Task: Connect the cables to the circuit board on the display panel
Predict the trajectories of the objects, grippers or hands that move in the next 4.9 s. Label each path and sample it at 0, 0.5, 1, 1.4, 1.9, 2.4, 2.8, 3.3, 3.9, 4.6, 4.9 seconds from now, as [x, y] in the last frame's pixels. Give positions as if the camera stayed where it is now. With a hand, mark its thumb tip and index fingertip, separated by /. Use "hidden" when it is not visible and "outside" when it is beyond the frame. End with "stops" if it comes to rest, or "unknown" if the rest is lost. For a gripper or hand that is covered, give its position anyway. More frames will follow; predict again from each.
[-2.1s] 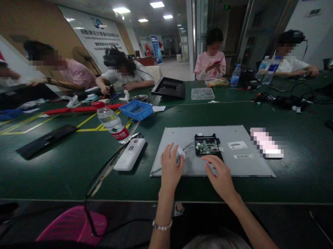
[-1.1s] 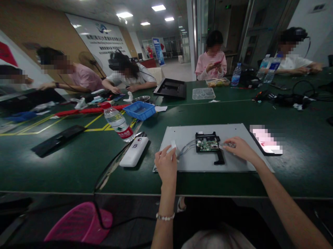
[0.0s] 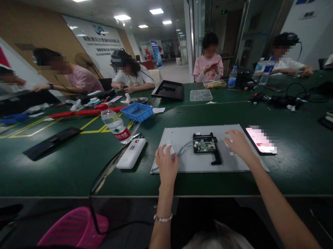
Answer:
small white tape piece: [198, 134] [197, 133] [209, 130] [218, 128] [217, 129] [217, 128] [216, 129] [215, 127] [212, 128] hidden hidden
left hand: [174, 154]/[173, 147] [175, 154]/[177, 147] [175, 154]/[177, 147] [174, 153]/[176, 146] [176, 152]/[177, 146] [177, 153]/[178, 147] [176, 153]/[176, 145] [176, 153]/[174, 143] [179, 153]/[178, 143] [200, 138]/[200, 127] [197, 152]/[198, 128]
right hand: [225, 138]/[225, 134] [201, 136]/[197, 133] [205, 132]/[202, 133] [225, 130]/[219, 128] [221, 128]/[217, 126] [220, 128]/[217, 127] [218, 133]/[215, 130] [217, 129]/[215, 129] [215, 129]/[212, 129] [213, 130]/[211, 130] [210, 130]/[208, 130]

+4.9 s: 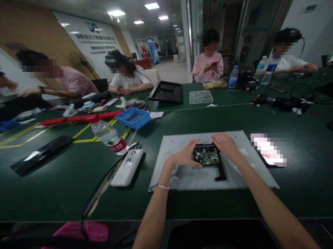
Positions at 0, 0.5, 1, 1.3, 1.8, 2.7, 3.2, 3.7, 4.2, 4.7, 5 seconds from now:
small white tape piece: hidden hidden hidden hidden hidden [240, 151] [226, 155] [224, 156] stops
right hand: [213, 139]/[211, 139] [203, 145]/[201, 147] [203, 145]/[200, 146] [203, 145]/[200, 146] [204, 143]/[200, 143] [240, 153]/[239, 151] [229, 156]/[226, 155] [227, 157]/[224, 156] [224, 159]/[221, 158] stops

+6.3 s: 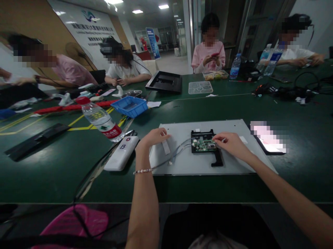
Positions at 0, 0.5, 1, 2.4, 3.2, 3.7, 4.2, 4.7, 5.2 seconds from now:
long white tape strip: [166, 146] [173, 140] [183, 153] [184, 152] [182, 152] [182, 152] [182, 152] [181, 151] [173, 138]
left hand: [169, 136]/[167, 136] [166, 132]/[167, 133] [178, 145]/[177, 142] [181, 150]/[178, 148] [192, 127]/[192, 124] [197, 132]/[197, 131] [188, 128]/[182, 127] [177, 150]/[177, 150] [168, 128]/[169, 125]
right hand: [217, 141]/[213, 141] [217, 141]/[212, 141] [217, 142]/[212, 142] [220, 138]/[221, 128] [220, 138]/[218, 130] [220, 147]/[216, 141] [232, 134]/[230, 131] [208, 132]/[203, 129] [198, 132]/[195, 133]

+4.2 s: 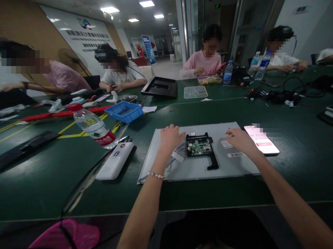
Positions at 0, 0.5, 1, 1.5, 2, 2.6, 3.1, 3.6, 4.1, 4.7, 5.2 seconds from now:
long white tape strip: [177, 157] [177, 157] [170, 143] hidden hidden hidden hidden hidden hidden hidden hidden
small white tape piece: [193, 134] [193, 134] [192, 134] [209, 127] [209, 127] [196, 133] stops
left hand: [185, 132]/[178, 132] [174, 156]/[173, 155] [164, 133]/[166, 130] [195, 139]/[195, 132] [192, 147]/[192, 129] [187, 159]/[193, 133] [188, 159]/[192, 131] [189, 160]/[192, 132] [188, 160]/[191, 132] [188, 160]/[191, 133] [189, 160]/[194, 130]
right hand: [228, 138]/[226, 135] [204, 136]/[200, 133] [195, 137]/[191, 137] [211, 128]/[207, 129] [211, 128]/[208, 125] [200, 132]/[196, 132] [197, 134]/[197, 136] [196, 136]/[196, 138] [196, 136]/[195, 134] [225, 143]/[222, 138] [223, 145]/[220, 144]

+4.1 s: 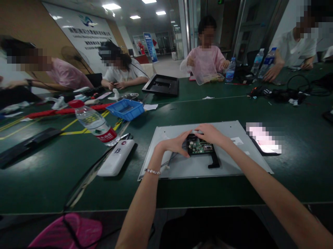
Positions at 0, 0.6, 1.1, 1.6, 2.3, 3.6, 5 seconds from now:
small white tape piece: hidden [225, 140] [222, 142] [217, 145] [215, 147] stops
left hand: [188, 158]/[192, 130] [188, 158]/[191, 131] [189, 158]/[194, 128] [202, 158]/[214, 138] [200, 156]/[216, 146] [201, 149]/[211, 139] [172, 141]/[172, 138]
right hand: [197, 134]/[195, 132] [226, 142]/[223, 137] [223, 144]/[221, 143] [220, 145]/[215, 143] [217, 148]/[212, 142] [215, 142]/[213, 142] [214, 139]/[211, 140]

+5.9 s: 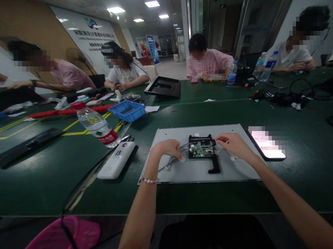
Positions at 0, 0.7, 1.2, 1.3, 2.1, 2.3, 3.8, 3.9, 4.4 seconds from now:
long white tape strip: [181, 158] [177, 151] [168, 148] [168, 148] [164, 143] stops
small white tape piece: [197, 135] [197, 135] [197, 135] [197, 135] [198, 135] [210, 129] hidden hidden hidden
left hand: [182, 158]/[177, 154] [170, 147]/[173, 148] [167, 138]/[167, 133] [177, 135]/[175, 129] [194, 147]/[192, 139] stops
right hand: [220, 142]/[216, 142] [220, 153]/[219, 152] [230, 138]/[229, 134] [225, 137]/[223, 132] [201, 135]/[198, 137] [212, 130]/[210, 131] [227, 139]/[225, 137] [227, 140]/[223, 138] [224, 135]/[220, 134]

